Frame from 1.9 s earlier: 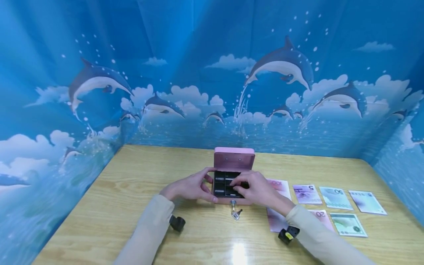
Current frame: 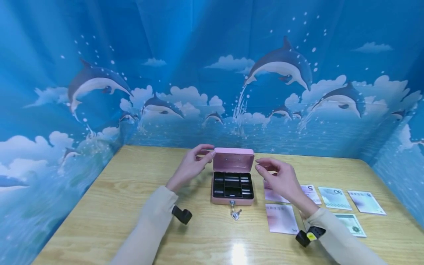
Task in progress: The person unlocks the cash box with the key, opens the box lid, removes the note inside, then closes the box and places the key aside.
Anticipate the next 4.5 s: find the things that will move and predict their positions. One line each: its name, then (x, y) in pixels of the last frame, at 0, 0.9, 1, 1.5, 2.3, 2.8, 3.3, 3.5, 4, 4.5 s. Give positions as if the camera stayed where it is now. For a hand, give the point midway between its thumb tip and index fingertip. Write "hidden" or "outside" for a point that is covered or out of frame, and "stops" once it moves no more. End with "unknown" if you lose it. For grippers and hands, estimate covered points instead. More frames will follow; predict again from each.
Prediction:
left hand: (214, 150) (217, 153) (217, 155) (217, 167) (216, 189) (216, 189) (222, 186) stops
right hand: (255, 164) (251, 154) (251, 156) (251, 168) (250, 191) (250, 193) (238, 209) (232, 211) (231, 211) (231, 215)

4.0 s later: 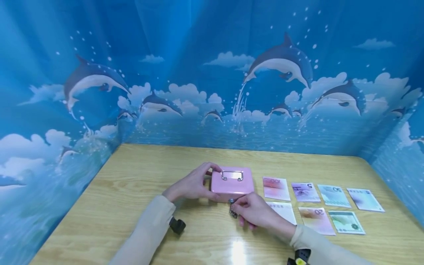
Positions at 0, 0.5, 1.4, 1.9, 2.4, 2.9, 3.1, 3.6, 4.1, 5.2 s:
bunch of small silver keys: (233, 210) (233, 206) (232, 205) (231, 209) (230, 211) (230, 212) (229, 211) (229, 212) (229, 212) (234, 221)
right hand: (231, 210) (230, 213) (231, 211) (233, 209) (232, 210) (234, 209) (234, 209) (233, 209) (234, 211) (237, 221)

